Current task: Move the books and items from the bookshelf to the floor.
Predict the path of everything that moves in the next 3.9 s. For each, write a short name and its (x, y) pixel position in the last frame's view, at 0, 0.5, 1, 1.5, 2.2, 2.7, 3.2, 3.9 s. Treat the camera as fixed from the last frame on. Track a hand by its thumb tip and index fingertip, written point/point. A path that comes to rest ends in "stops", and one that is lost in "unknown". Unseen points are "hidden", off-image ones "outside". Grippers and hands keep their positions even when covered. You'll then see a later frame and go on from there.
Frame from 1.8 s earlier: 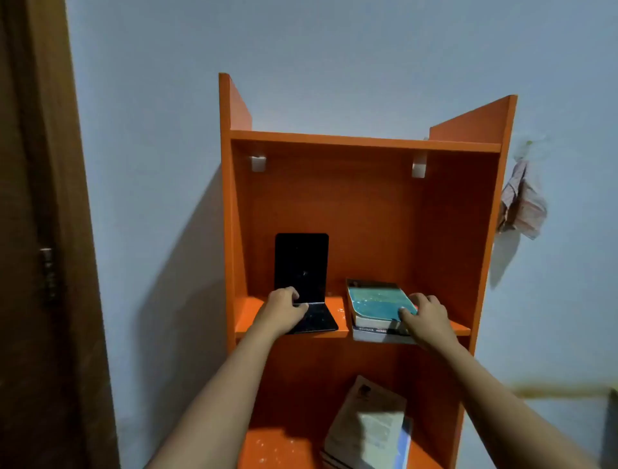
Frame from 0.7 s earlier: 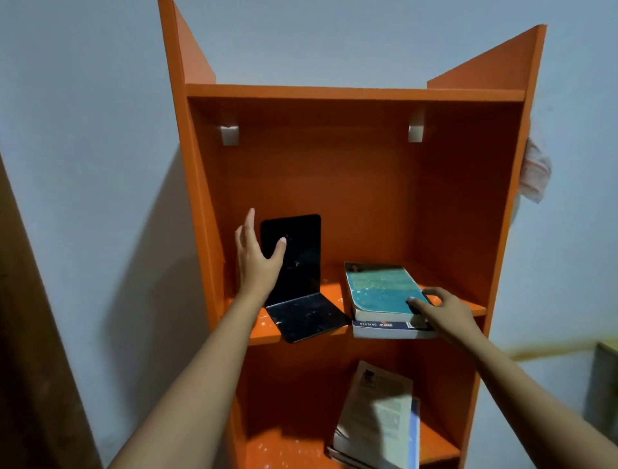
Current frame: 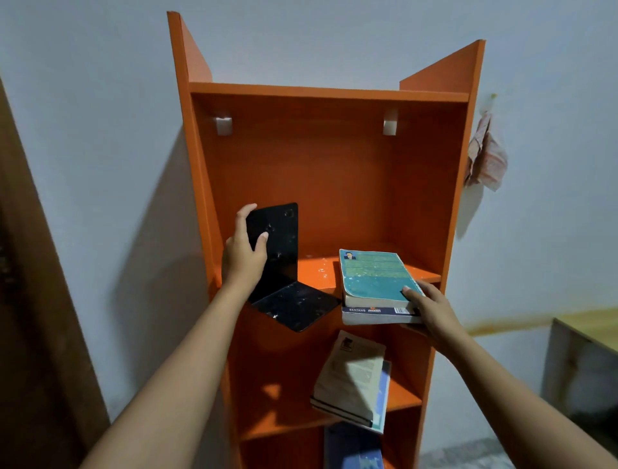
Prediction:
black metal bookend: (279, 268) (269, 452) outside outside outside outside outside outside
book stack with teal cover: (377, 282) (389, 428) outside outside outside outside outside outside
left hand: (264, 233)/(254, 205) (246, 400)/(235, 362) outside outside outside outside outside outside
right hand: (401, 289)/(402, 281) (425, 422)/(419, 395) outside outside outside outside outside outside

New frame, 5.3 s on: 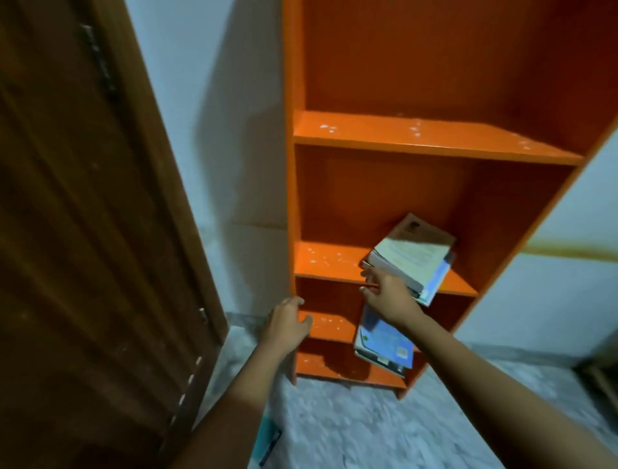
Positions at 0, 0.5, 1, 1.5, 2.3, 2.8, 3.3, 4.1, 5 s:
book stack with cream cover: (411, 254) (411, 254) (407, 250) (402, 255) (401, 287) (322, 320) (226, 360) (258, 412) (266, 444)
book stack with blue cover: (386, 340) (386, 340) (387, 329) (388, 333) (366, 353) (265, 419) (189, 438) outside (225, 461)
left hand: (310, 315)/(303, 301) (357, 324)/(349, 315) (368, 346)/(351, 331) (372, 345)/(361, 333) (347, 347)/(335, 333) (240, 410)/(229, 395) (169, 452)/(152, 450) outside outside
right hand: (361, 288)/(361, 274) (427, 283)/(440, 277) (416, 272)/(427, 269) (416, 281)/(423, 273) (415, 306)/(424, 290) unknown

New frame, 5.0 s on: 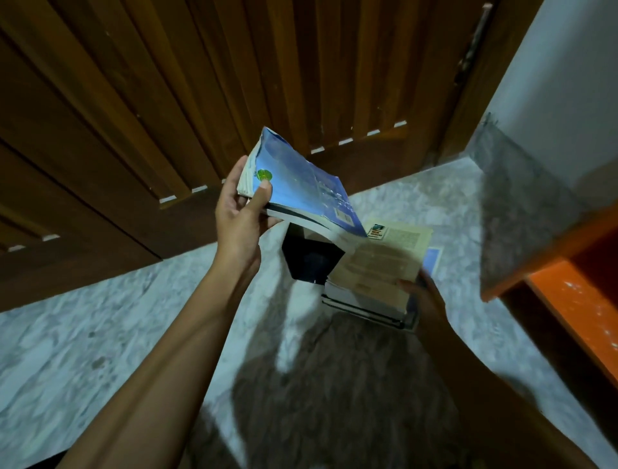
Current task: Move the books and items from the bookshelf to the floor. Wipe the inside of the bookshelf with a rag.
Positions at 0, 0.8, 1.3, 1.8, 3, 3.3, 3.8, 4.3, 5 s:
book stack with cream cover: (380, 271) (382, 295) (382, 295) (382, 295) hidden hidden hidden hidden hidden
book stack with blue cover: (304, 191) (369, 219) (393, 259) (388, 256) (466, 69) (466, 69) (466, 69) hidden hidden
left hand: (271, 186)/(251, 161) (337, 210)/(324, 182) (355, 276)/(341, 258) (353, 286)/(346, 264) unknown
right hand: (393, 280)/(402, 263) (418, 256)/(408, 256) (424, 274)/(425, 257) (420, 272)/(429, 255) unknown

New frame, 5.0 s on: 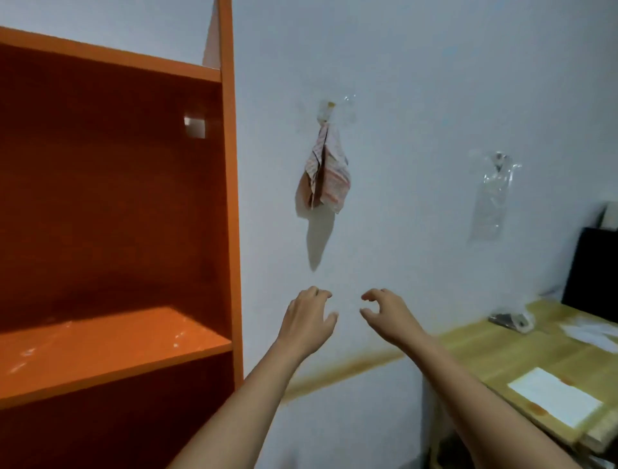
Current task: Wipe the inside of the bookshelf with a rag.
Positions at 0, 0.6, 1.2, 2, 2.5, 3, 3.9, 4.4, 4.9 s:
white and red striped rag: (326, 169) (326, 169) (325, 174) (365, 222) (355, 249) (265, 317) outside (23, 294) (90, 237)
left hand: (336, 307)/(330, 290) (322, 150)/(315, 141) (313, 157)/(315, 146) (362, 197)/(359, 185) (337, 200)/(340, 203) (223, 219)/(235, 218) outside outside (8, 194)/(11, 186)
right hand: (362, 308)/(362, 298) (349, 153)/(347, 149) (334, 137)/(329, 130) (367, 185)/(364, 185) (350, 205)/(347, 206) (263, 230)/(279, 234) outside (52, 210)/(52, 212) (87, 159)/(79, 162)

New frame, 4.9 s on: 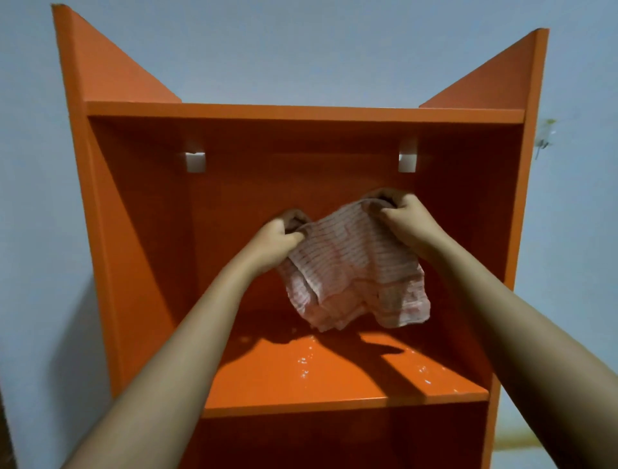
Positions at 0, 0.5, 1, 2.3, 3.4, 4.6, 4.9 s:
white and red striped rag: (355, 267) (351, 285) (282, 299) (301, 302) (367, 287) (334, 283) (358, 292)
left hand: (307, 230)/(313, 224) (320, 248)/(339, 249) (276, 236)/(283, 209) (256, 264)/(248, 235) (336, 280)/(331, 265) (319, 258)/(325, 226) (340, 264)/(346, 238)
right hand: (364, 201)/(358, 203) (348, 197)/(345, 192) (317, 254)/(316, 250) (336, 269)/(338, 253) (391, 231)/(389, 230) (347, 247)/(350, 232) (354, 268)/(356, 261)

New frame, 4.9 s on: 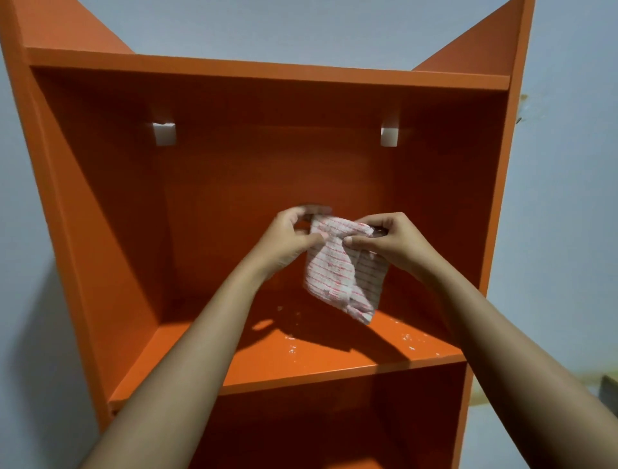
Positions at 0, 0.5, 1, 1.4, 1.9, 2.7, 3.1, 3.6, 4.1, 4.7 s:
white and red striped rag: (345, 266) (386, 263) (399, 314) (399, 326) (384, 327) (301, 315) (313, 295) (269, 308) (285, 347) (360, 338)
left hand: (326, 239)/(331, 212) (360, 249)/(362, 242) (388, 311)/(388, 307) (390, 321)/(393, 316) (284, 314)/(286, 317) (243, 331)/(248, 336) (246, 326)/(247, 331) (209, 311)/(215, 307) (101, 291)/(43, 254) (101, 301)/(59, 259)
right hand: (341, 242)/(342, 235) (391, 233)/(383, 231) (403, 298)/(397, 300) (378, 298)/(378, 302) (374, 321)/(377, 305) (300, 309)/(297, 314) (305, 290)/(297, 285) (258, 306)/(248, 310) (283, 342)/(276, 346) (353, 326)/(350, 310)

